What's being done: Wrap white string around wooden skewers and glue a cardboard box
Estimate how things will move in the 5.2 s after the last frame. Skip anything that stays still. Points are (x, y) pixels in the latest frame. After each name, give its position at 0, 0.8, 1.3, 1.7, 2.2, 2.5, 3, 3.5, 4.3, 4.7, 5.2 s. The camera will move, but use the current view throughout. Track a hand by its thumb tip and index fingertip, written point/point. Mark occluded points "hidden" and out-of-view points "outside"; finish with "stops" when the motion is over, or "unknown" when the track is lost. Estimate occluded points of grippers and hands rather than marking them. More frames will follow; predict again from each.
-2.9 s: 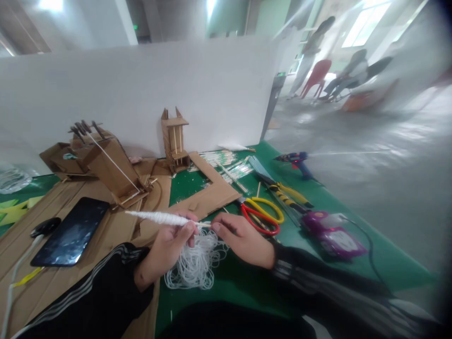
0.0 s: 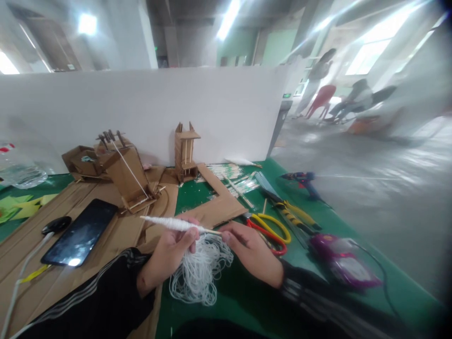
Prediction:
left hand: (198, 227)/(196, 226) (197, 225)/(196, 223) (195, 224)/(194, 222) (195, 224)/(194, 222) (194, 223)/(193, 220) (194, 221)/(193, 220) (193, 220)/(192, 219) (192, 219)/(191, 217) (192, 222)/(192, 219) (191, 220)/(191, 218) (187, 218)/(190, 218)
right hand: (222, 232)/(220, 240) (223, 232)/(222, 242) (224, 230)/(223, 238) (225, 230)/(222, 236) (224, 231)/(223, 240) (224, 229)/(221, 236) (224, 229)/(223, 236) (225, 227)/(225, 238) (225, 228)/(226, 234) stops

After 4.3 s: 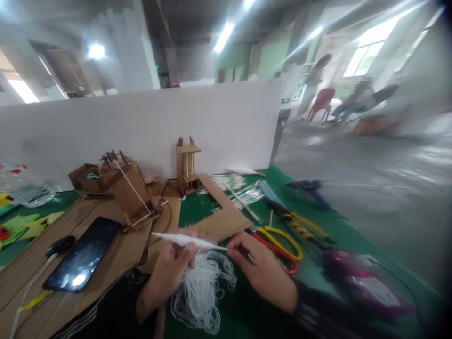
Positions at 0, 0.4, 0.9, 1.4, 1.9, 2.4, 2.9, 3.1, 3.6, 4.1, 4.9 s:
wooden skewer wrapped in white string: (189, 241) (187, 239) (189, 240) (190, 240) (190, 240) (190, 240) (193, 240) (193, 240) (196, 239) (203, 224) (201, 234)
tangled bundle of white string: (200, 289) (200, 289) (200, 289) (200, 289) (200, 289) (200, 289) (200, 289) (200, 289) (200, 289) (211, 270) (228, 293)
left hand: (193, 241)/(194, 237) (193, 239)/(193, 235) (189, 237)/(192, 236) (189, 237)/(191, 236) (190, 236)/(191, 235) (189, 237)/(191, 235) (189, 236)/(190, 235) (189, 236)/(190, 235) (185, 236)/(190, 233) (207, 268)/(202, 244) (214, 280)/(217, 265)
right hand: (229, 247)/(230, 253) (230, 247)/(228, 254) (231, 245)/(229, 251) (232, 244)/(229, 249) (233, 243)/(230, 251) (234, 242)/(232, 251) (236, 240)/(234, 247) (236, 239)/(234, 247) (238, 236)/(237, 245) (243, 229)/(241, 239) (236, 231)/(237, 248)

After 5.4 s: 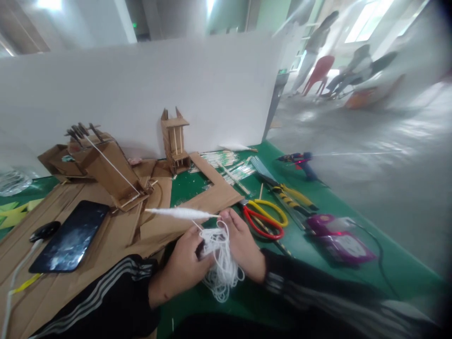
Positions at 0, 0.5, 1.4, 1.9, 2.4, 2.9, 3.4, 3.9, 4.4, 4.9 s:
wooden skewer wrapped in white string: (184, 214) (196, 201) (202, 195) (207, 188) (198, 204) (182, 224) (180, 220) (180, 220) (186, 212) (186, 215)
tangled bundle of white string: (220, 261) (213, 250) (207, 245) (214, 236) (210, 241) (207, 248) (212, 254) (212, 260) (209, 252) (210, 250)
left hand: (215, 249)/(214, 244) (201, 248)/(186, 251) (195, 235)/(199, 225) (194, 239)/(195, 250) (198, 241)/(197, 243) (201, 233)/(200, 224) (203, 236)/(200, 233) (208, 240)/(205, 234) (197, 236)/(197, 232) (190, 240)/(199, 230)
right hand: (222, 210)/(223, 222) (231, 200)/(233, 212) (239, 195)/(239, 206) (244, 191)/(246, 202) (240, 199)/(238, 213) (227, 211)/(225, 225) (222, 212)/(220, 224) (216, 217)/(217, 231) (222, 210)/(223, 224) (225, 207)/(225, 221)

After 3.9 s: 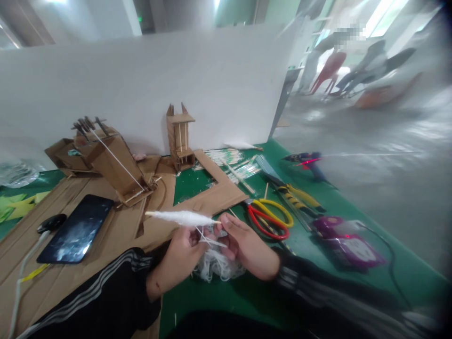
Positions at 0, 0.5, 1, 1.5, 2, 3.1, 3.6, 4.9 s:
wooden skewer wrapped in white string: (184, 218) (191, 209) (190, 212) (190, 213) (193, 205) (234, 167) (195, 201) (187, 215)
tangled bundle of white string: (218, 259) (214, 251) (215, 248) (217, 251) (218, 260) (218, 257) (219, 264) (220, 264)
left hand: (212, 238)/(209, 232) (202, 234)/(202, 230) (194, 237)/(203, 228) (204, 239)/(206, 238) (206, 232)/(207, 237) (203, 229)/(201, 234) (214, 238)/(205, 242) (214, 241)/(213, 243)
right hand: (222, 215)/(222, 230) (228, 209)/(228, 222) (231, 205)/(230, 220) (228, 207)/(227, 221) (233, 205)/(230, 218) (254, 188)/(254, 199) (227, 209)/(228, 221) (223, 214)/(226, 227)

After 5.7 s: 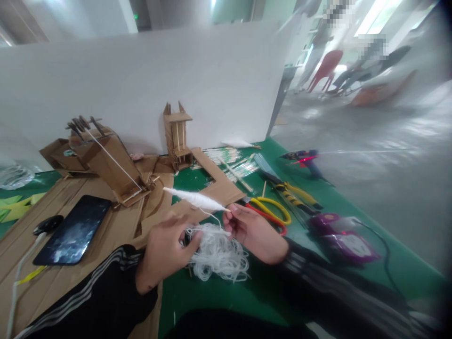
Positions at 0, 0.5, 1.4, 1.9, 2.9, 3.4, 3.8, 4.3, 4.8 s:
wooden skewer wrapped in white string: (198, 200) (193, 205) (198, 199) (191, 207) (184, 219) (192, 206) (194, 204) (193, 206) (191, 208)
tangled bundle of white string: (218, 253) (217, 255) (220, 257) (219, 260) (219, 263) (216, 255) stops
left hand: (200, 234)/(198, 227) (199, 234)/(200, 236) (208, 248)/(208, 241) (208, 245)/(206, 244) (206, 242)/(205, 241) (197, 231)/(195, 230) (201, 231)/(202, 226) (209, 240)/(209, 238) (204, 239)/(203, 240)
right hand: (228, 206)/(232, 217) (225, 210)/(229, 220) (225, 211)/(228, 220) (221, 213)/(225, 224) (221, 215)/(223, 226) (224, 211)/(228, 221) stops

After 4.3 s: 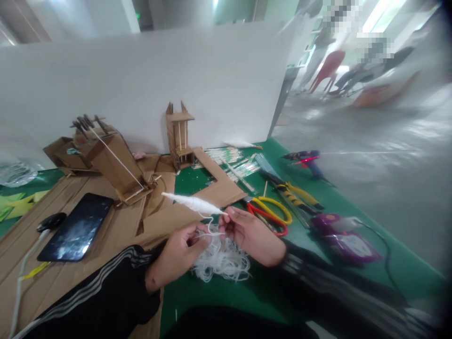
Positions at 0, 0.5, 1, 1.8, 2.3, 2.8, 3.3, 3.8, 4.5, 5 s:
wooden skewer wrapped in white string: (196, 204) (193, 207) (198, 201) (233, 163) (203, 193) (209, 182) (195, 196) (189, 197) stops
left hand: (211, 238)/(211, 236) (206, 238)/(205, 239) (200, 238)/(200, 237) (196, 239)/(205, 222) (209, 202)/(220, 199) (208, 208)/(216, 208) (199, 199)/(207, 195) (200, 197)/(206, 200) (200, 197)/(205, 200) (199, 197)/(201, 202)
right hand: (226, 209)/(230, 220) (226, 210)/(230, 221) (229, 208)/(231, 218) (254, 184)/(253, 196) (244, 194)/(241, 207) (250, 186)/(250, 206) (233, 203)/(232, 212) (223, 218)/(222, 226) (221, 219)/(228, 224) (224, 213)/(225, 218)

